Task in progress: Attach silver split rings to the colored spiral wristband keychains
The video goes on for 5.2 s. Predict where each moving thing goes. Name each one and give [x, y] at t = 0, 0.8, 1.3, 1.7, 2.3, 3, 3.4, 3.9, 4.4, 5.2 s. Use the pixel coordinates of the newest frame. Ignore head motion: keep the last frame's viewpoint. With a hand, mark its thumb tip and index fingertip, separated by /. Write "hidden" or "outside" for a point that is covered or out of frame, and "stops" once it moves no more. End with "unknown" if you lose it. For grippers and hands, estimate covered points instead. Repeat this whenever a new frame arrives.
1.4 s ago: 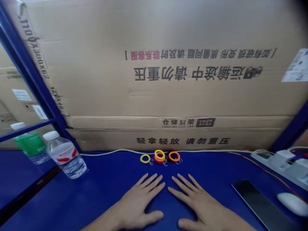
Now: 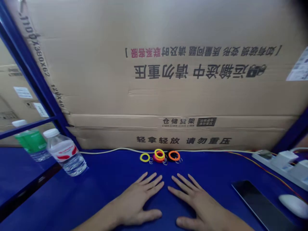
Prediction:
yellow spiral wristband: [145, 158] [146, 163] [157, 191] [161, 195] [160, 194] [162, 194] [164, 197] [163, 197] [164, 198] [166, 203]
silver split ring: [151, 161] [151, 168] [165, 190] [170, 198] [170, 198] hidden hidden hidden hidden [177, 200]
left hand: [160, 220]/[167, 184] [146, 168]/[148, 168] [159, 199]/[163, 189] [165, 202]/[167, 194] [165, 202]/[168, 195] [162, 206]/[170, 207] [164, 208]/[171, 211] [164, 206]/[170, 208] [165, 208]/[170, 211] [170, 216]/[166, 222]

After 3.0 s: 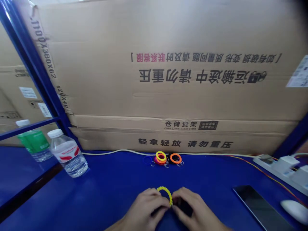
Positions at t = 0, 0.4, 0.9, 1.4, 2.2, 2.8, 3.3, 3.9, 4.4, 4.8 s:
yellow spiral wristband: [164, 197] [166, 200] [166, 200] [166, 202] [169, 208] [160, 215] stops
blue spiral wristband: [148, 161] [148, 161] [148, 161] [148, 161] [148, 161] [148, 161] [149, 167] [150, 176] [163, 192] [166, 196]
silver split ring: hidden hidden hidden hidden [179, 204] [203, 199] [197, 205] [190, 213] stops
silver split ring: [153, 164] [153, 164] [153, 164] [153, 164] [153, 164] [153, 164] [155, 172] [157, 179] [165, 190] [175, 203]
left hand: [165, 209]/[172, 210] [166, 212]/[174, 214] [167, 210]/[173, 211] [168, 212]/[173, 215] [173, 220]/[169, 226] [155, 185]/[158, 189] [149, 173]/[154, 172] [151, 182]/[154, 181] [164, 205]/[168, 207] [167, 211]/[174, 217]
right hand: [176, 207]/[174, 205] [179, 206]/[177, 210] [179, 206]/[177, 210] [180, 208]/[179, 213] [182, 201]/[186, 215] [203, 197]/[200, 202] [205, 199]/[192, 197] [197, 197]/[184, 191] [178, 209]/[172, 207] [175, 197]/[176, 210]

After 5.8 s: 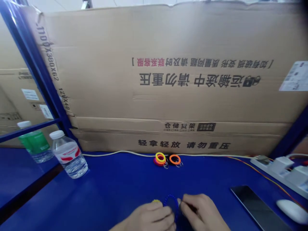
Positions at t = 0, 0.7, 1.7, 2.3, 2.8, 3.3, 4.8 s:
blue spiral wristband: [171, 207] [141, 193] [147, 212] stops
yellow spiral wristband: [160, 158] [160, 158] [162, 157] [160, 171] [160, 176] [158, 177] [158, 180]
orange spiral wristband: [160, 162] [160, 162] hidden [171, 178] [165, 173] stops
silver split ring: [179, 202] [199, 204] hidden hidden hidden hidden hidden
left hand: [174, 220]/[175, 222] [144, 201]/[149, 202] [166, 163]/[164, 160] [163, 180]/[163, 180] [163, 183]/[163, 184] [160, 181]/[161, 183] [161, 184]/[164, 183]
right hand: [180, 199]/[189, 217] [198, 197]/[200, 198] [195, 205]/[195, 212] [187, 200]/[181, 199] [174, 190]/[171, 180] [170, 182]/[166, 185] [172, 184]/[170, 186]

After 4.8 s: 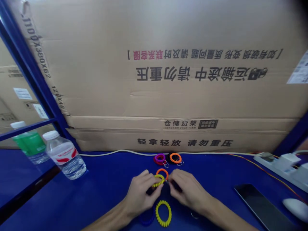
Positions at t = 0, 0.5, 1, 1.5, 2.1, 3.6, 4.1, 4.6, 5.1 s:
yellow spiral wristband: [158, 181] [161, 180] [162, 180] [163, 181] [163, 180] [154, 195] stops
silver split ring: [167, 180] hidden hidden hidden [172, 179] [196, 200] stops
silver split ring: hidden hidden hidden hidden hidden [170, 180] [172, 178] [174, 179] [176, 174]
left hand: [161, 185]/[164, 184] [163, 191]/[168, 186] [163, 188]/[168, 185] [163, 190]/[168, 186] [163, 191]/[168, 188] [163, 181]/[163, 181] [164, 183]/[165, 183] [165, 186]/[168, 185] [164, 189]/[168, 192]
right hand: [172, 184]/[170, 187] [172, 184]/[171, 186] [171, 182]/[166, 184] [173, 182]/[174, 189] [174, 180]/[178, 191] [194, 198]/[194, 193] [175, 180]/[174, 184] [172, 179]/[170, 176] [174, 183]/[177, 192]

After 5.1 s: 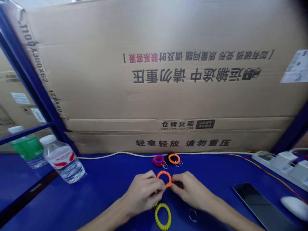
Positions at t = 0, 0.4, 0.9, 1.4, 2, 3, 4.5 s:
orange spiral wristband: [164, 179] [168, 186] [133, 187] [140, 200] stops
purple spiral wristband: [159, 159] [159, 159] [159, 159] [159, 159] [159, 164] [154, 188] [168, 192]
silver split ring: [174, 175] [176, 171] [190, 183] [198, 193] stops
silver split ring: [164, 164] [164, 164] [164, 164] [164, 164] [166, 169] [164, 189] [188, 185]
left hand: [162, 190]/[166, 193] [165, 201]/[167, 205] [131, 193]/[134, 192] [154, 171]/[157, 170] [160, 171]/[160, 171] [156, 199]/[162, 194] [176, 203]/[176, 200]
right hand: [172, 184]/[175, 193] [174, 169]/[177, 189] [192, 185]/[191, 180] [201, 191]/[201, 189] [174, 178]/[171, 174] [164, 184]/[164, 191] [191, 185]/[188, 181]

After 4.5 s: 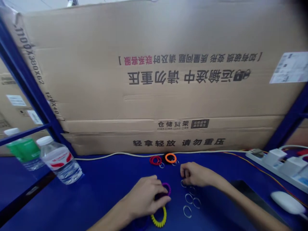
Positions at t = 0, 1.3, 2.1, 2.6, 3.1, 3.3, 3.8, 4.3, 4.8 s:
red spiral wristband: [155, 159] [152, 176] [156, 187] [158, 185] [151, 190] [153, 188] [156, 183] [149, 184] [149, 193]
silver split ring: [184, 183] hidden hidden hidden hidden hidden hidden [183, 195] [183, 195]
silver split ring: [162, 165] [160, 181] [166, 184] [168, 182] [160, 187] [160, 187] [164, 185] [179, 174] [184, 180]
left hand: [171, 201]/[171, 198] [154, 188]/[157, 187] [155, 201]/[161, 202] [154, 206]/[161, 204] [155, 193]/[160, 184] [154, 189]/[159, 188] [155, 198]/[162, 197] [149, 194]/[153, 193] [153, 180]/[153, 183]
right hand: [187, 183]/[183, 179] [164, 182]/[161, 186] [168, 185]/[166, 189] [168, 183]/[169, 196] [165, 186]/[170, 197] [165, 187]/[167, 195] [166, 187]/[166, 194] [178, 173]/[179, 173] [190, 178]/[183, 180]

